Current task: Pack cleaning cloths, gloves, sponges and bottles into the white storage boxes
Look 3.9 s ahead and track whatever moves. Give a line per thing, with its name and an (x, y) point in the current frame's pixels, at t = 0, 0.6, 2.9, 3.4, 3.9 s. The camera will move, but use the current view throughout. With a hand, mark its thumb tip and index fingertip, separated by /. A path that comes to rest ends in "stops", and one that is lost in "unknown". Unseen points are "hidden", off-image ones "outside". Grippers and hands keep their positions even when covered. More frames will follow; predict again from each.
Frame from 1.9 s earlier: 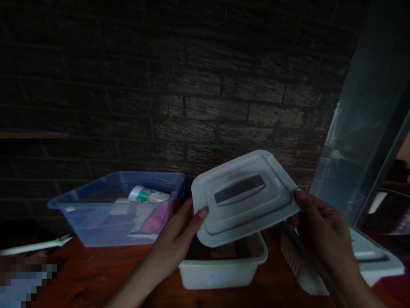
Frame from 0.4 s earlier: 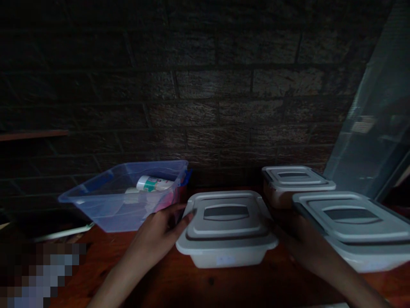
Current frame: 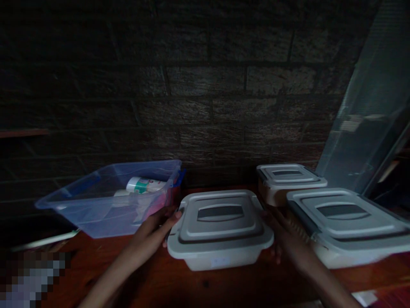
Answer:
left hand: (182, 214)/(181, 212) (183, 213)/(184, 212) (191, 219)/(189, 214) (190, 221)/(188, 224) (190, 219)/(190, 226)
right hand: (265, 215)/(259, 215) (260, 214)/(266, 230) unknown

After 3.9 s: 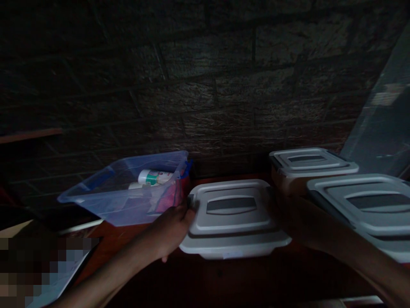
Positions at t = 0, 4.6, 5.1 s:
white lid with dark grey handle: (232, 211) outside outside
white storage box with ribbed sides: (235, 246) outside outside
left hand: (199, 210)/(200, 217) (371, 156)/(381, 166) (376, 156)/(382, 167)

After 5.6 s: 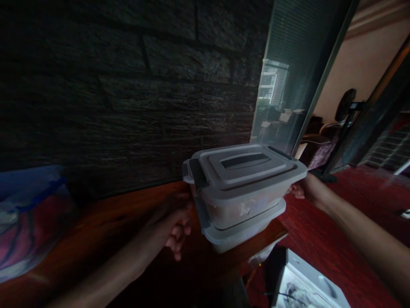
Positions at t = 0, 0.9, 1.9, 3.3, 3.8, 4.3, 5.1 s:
smooth white storage box: (190, 185) (190, 185) (190, 185) (190, 185) (192, 189) (122, 227) (51, 277)
white lid with grey handle: (187, 169) (187, 169) (187, 169) (187, 169) (191, 166) (110, 198) (40, 236)
left hand: (194, 199)/(193, 202) (225, 229)/(212, 184) (230, 227)/(213, 183) (173, 179)/(175, 184) (189, 174)/(191, 178) (101, 207)/(108, 221) (27, 240)/(52, 229)
right hand: (289, 170)/(291, 183) (278, 204)/(270, 186) (277, 196)/(273, 189) unknown

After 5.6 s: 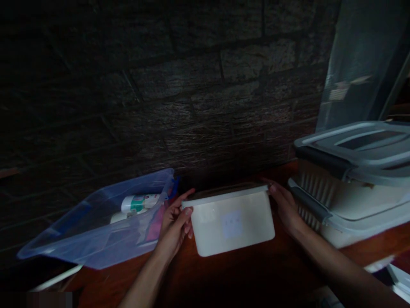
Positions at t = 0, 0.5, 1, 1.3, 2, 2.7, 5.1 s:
smooth white storage box: (232, 222) (228, 226) (224, 221) (227, 223) (227, 235) (226, 238) (229, 226)
white lid with grey handle: (225, 192) (220, 198) (214, 194) (219, 195) (218, 206) (218, 207) (215, 207)
left hand: (193, 206)/(192, 190) (188, 210)/(190, 195) (182, 210)/(186, 197) (179, 213)/(188, 199) (192, 214)/(195, 203) (186, 218)/(189, 210) (181, 210)/(185, 199)
right hand: (270, 185)/(261, 180) (267, 189)/(259, 184) (259, 174)/(250, 175) (266, 178)/(255, 177) (256, 186)/(250, 179) (253, 189)/(255, 194) (257, 190)/(252, 182)

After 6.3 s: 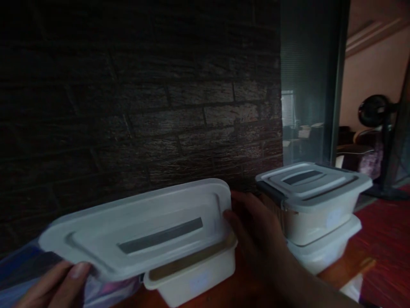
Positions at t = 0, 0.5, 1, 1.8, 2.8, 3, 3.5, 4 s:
white lid with grey handle: (147, 229) (255, 160) (308, 166) (301, 177) (301, 177) (300, 178) (298, 173) (298, 173)
right hand: (230, 217)/(226, 198) (313, 139)/(306, 130) (355, 150)/(345, 148) (358, 171)/(344, 172) (362, 178)/(345, 177) (362, 178)/(343, 176) unknown

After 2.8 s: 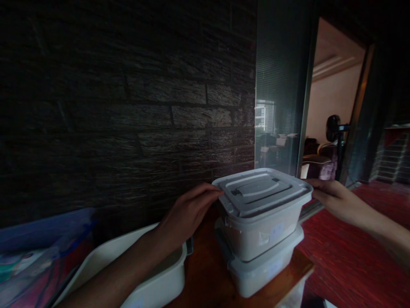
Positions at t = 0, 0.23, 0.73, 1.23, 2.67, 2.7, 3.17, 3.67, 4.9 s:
smooth white storage box: (141, 275) (141, 275) (141, 275) (141, 275) (137, 282) (136, 283) (138, 284) (132, 288) (119, 302)
left hand: (212, 201)/(226, 196) (212, 201)/(226, 195) (174, 214)/(184, 196) (116, 244)/(128, 225) (83, 265)/(99, 253) (83, 266)/(100, 254) (85, 271)/(101, 257) (81, 272)/(100, 256) (41, 258)/(35, 259)

